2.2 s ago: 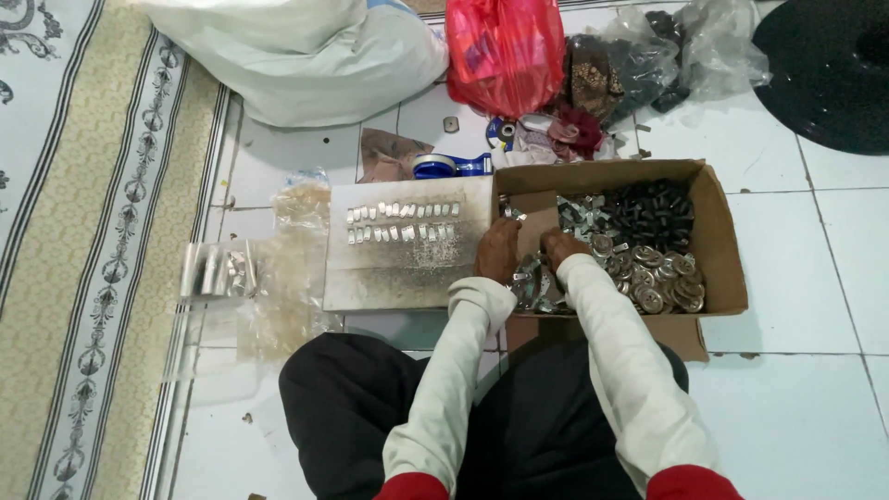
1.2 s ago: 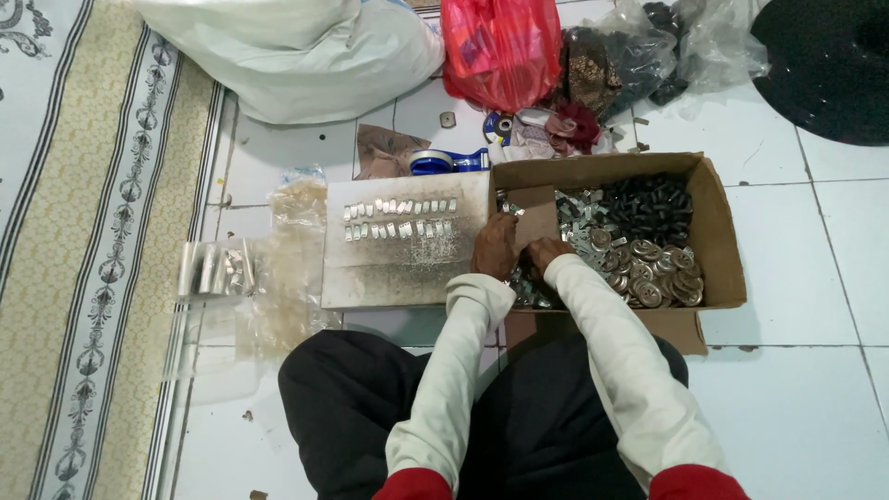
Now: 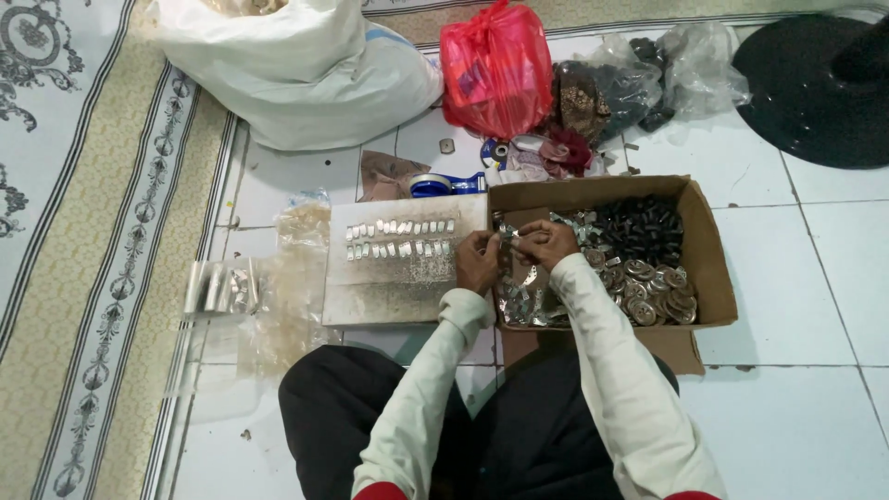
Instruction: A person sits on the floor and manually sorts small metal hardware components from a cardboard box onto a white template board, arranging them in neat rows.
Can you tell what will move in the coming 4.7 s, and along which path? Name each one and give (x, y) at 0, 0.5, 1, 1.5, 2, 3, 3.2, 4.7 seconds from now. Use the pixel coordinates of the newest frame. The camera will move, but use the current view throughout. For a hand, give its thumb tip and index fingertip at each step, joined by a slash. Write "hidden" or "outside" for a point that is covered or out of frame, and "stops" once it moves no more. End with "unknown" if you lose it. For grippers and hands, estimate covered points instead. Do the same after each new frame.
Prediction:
small silver metal clip: (507, 236) (469, 243) stops
left hand: (497, 237)/(498, 236) (453, 252)/(453, 248) (454, 250)/(451, 243) (527, 307)/(531, 301) (514, 274)/(517, 267) (496, 264)/(504, 259) (497, 265)/(505, 259) (517, 247)/(510, 239)
right hand: (514, 244)/(519, 233) (469, 244)/(467, 235) (468, 245)/(465, 232) (526, 223)/(526, 213) (535, 254)/(523, 248) (518, 265)/(518, 273) (515, 265)/(517, 276) (531, 246)/(532, 232)

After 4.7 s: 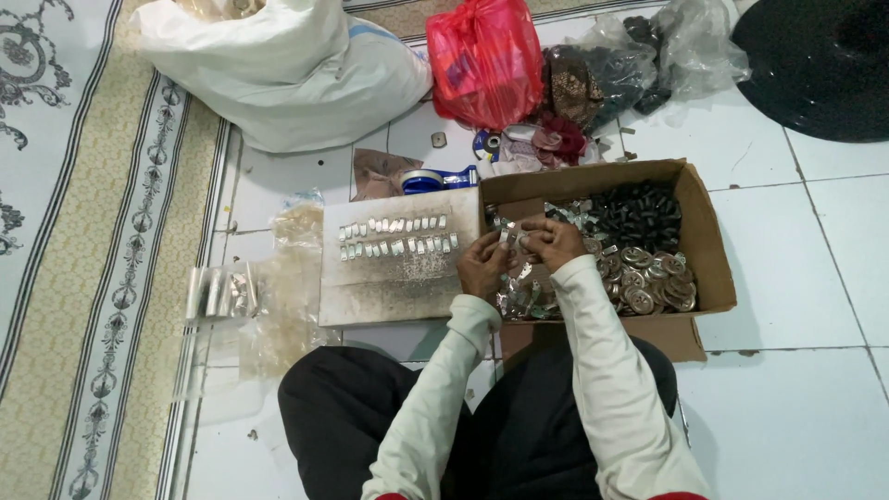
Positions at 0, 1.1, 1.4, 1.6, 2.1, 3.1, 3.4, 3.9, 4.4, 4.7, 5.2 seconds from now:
small silver metal clip: (506, 239) (499, 237) (500, 236) (491, 242) (400, 272) (345, 271) stops
small silver metal clip: (514, 237) (518, 238) (513, 237) (510, 237) (406, 272) (351, 270) stops
small silver metal clip: hidden hidden hidden hidden (418, 270) (364, 261) (368, 250) (360, 270) stops
left hand: (505, 243)/(498, 234) (508, 244)/(496, 235) (504, 246)/(497, 240) (499, 246)/(490, 239) (407, 278)/(399, 270) (348, 275)/(341, 271) (341, 273)/(335, 270) (466, 262)/(474, 249) (490, 250)/(500, 231) stops
right hand: (520, 240)/(521, 226) (520, 238)/(522, 231) (522, 240)/(520, 231) (516, 236)/(515, 226) (415, 272)/(415, 265) (360, 265)/(355, 259) (366, 252)/(360, 247) (516, 265)/(510, 252) (509, 258)/(510, 255) (508, 269)/(508, 257) (515, 267)/(514, 259)

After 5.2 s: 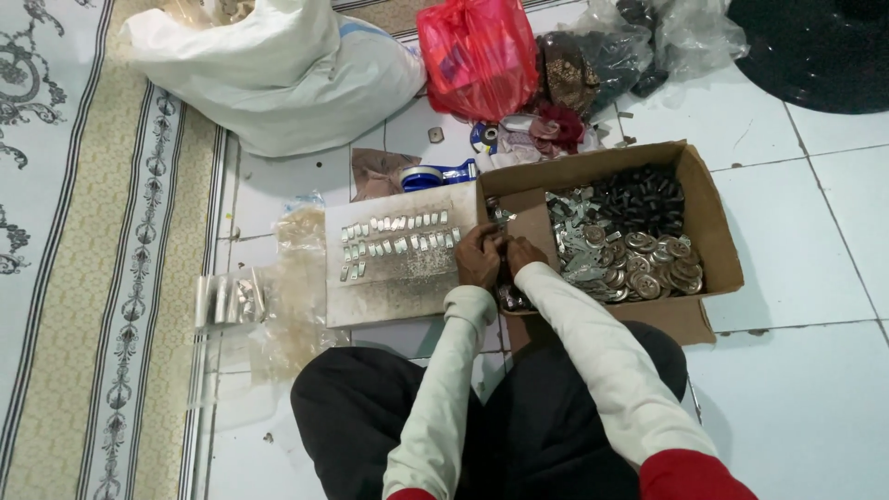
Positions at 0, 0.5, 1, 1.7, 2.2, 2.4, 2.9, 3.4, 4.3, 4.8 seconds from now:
right hand: (516, 260)/(515, 251) (515, 252)/(513, 256) (523, 251)/(515, 251) (504, 228)/(508, 228) (508, 233)/(508, 227) (510, 235)/(509, 228) (509, 235)/(509, 229) (508, 237)/(510, 230) (509, 236)/(512, 228) (526, 242)/(522, 222)

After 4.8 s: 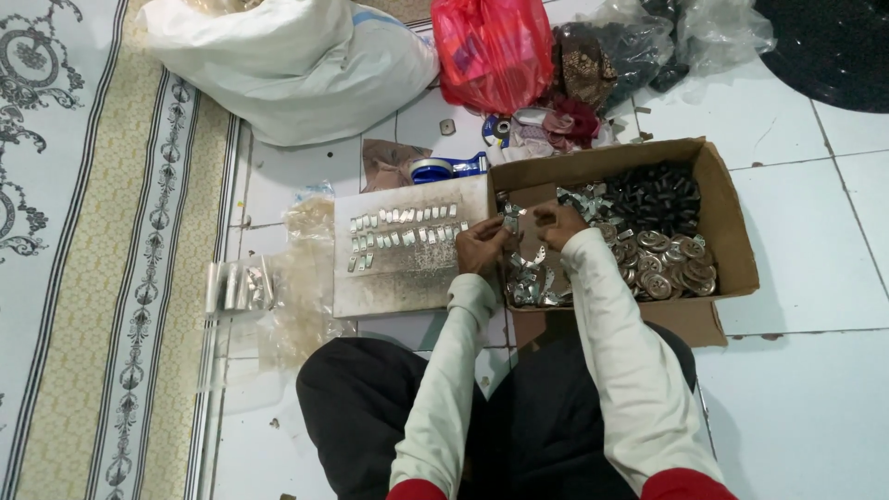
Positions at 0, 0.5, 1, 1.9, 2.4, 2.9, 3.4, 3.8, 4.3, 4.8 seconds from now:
small silver metal clip: (510, 222) (507, 219) (428, 253) (379, 256) stops
small silver metal clip: (539, 219) (517, 221) (451, 244) (390, 257) stops
left hand: (511, 229)/(504, 218) (515, 230)/(504, 219) (425, 255)/(423, 250) (378, 257)/(373, 257) (379, 260)/(375, 256) (503, 236)/(511, 211) (494, 227)/(504, 210) (496, 226)/(507, 209) stops
right hand: (536, 233)/(533, 213) (513, 223)/(515, 217) (450, 241)/(456, 241) (395, 250)/(399, 244) (451, 223)/(446, 213) (524, 222)/(529, 229) (522, 242)/(523, 244) (515, 233)/(517, 236) (512, 237)/(515, 238) (529, 213)/(528, 207)

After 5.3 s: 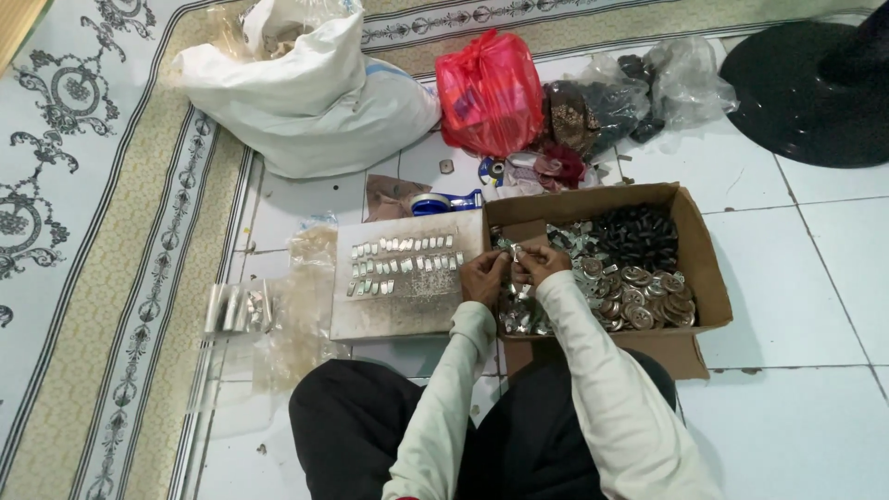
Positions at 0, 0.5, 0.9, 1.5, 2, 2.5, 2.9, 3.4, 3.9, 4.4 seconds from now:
small silver metal clip: (513, 251) (504, 249) (437, 283) (408, 284) (410, 284) (413, 279) (406, 282) (398, 285) stops
left hand: (509, 253)/(507, 251) (502, 254)/(498, 251) (427, 283)/(430, 277) (403, 285)/(399, 284) (409, 287)/(401, 280) (412, 287)/(414, 286) (412, 288)/(413, 281) (513, 270)/(520, 248) (497, 265)/(509, 245) (494, 261)/(506, 243)
right hand: (516, 254)/(519, 252) (507, 258)/(512, 252) (455, 274)/(457, 270) (414, 278)/(420, 277) (434, 276)/(437, 271) (425, 280)/(427, 273) (435, 271)/(434, 265) (519, 281)/(521, 277) (522, 287)/(522, 287) (511, 287)/(513, 290)

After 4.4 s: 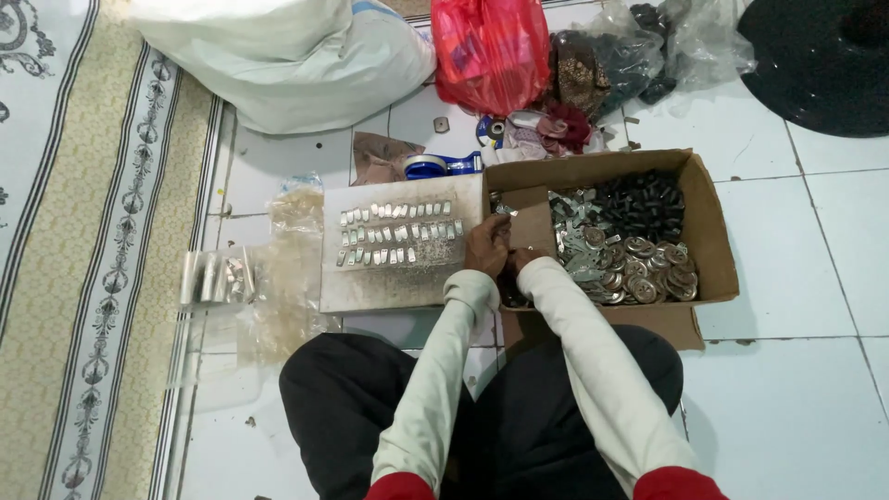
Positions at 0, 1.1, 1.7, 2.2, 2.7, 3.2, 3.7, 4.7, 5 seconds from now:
small silver metal clip: hidden hidden hidden hidden hidden (513, 234) (452, 251) (426, 257) (427, 258)
left hand: (497, 235)/(510, 216) (516, 239)/(515, 230) (505, 235)/(512, 223) (506, 236)/(512, 224) (506, 237)/(511, 225) (511, 235)/(513, 229) (445, 260)/(442, 251) (419, 263)/(414, 257) (419, 268)/(416, 262)
right hand: (511, 261)/(512, 263) (543, 240)/(543, 235) (524, 267)/(520, 261) (520, 258)/(514, 256) (517, 268)/(520, 272) (515, 229)/(520, 230) (459, 249)/(465, 240) (433, 255)/(437, 245) (441, 252)/(444, 247)

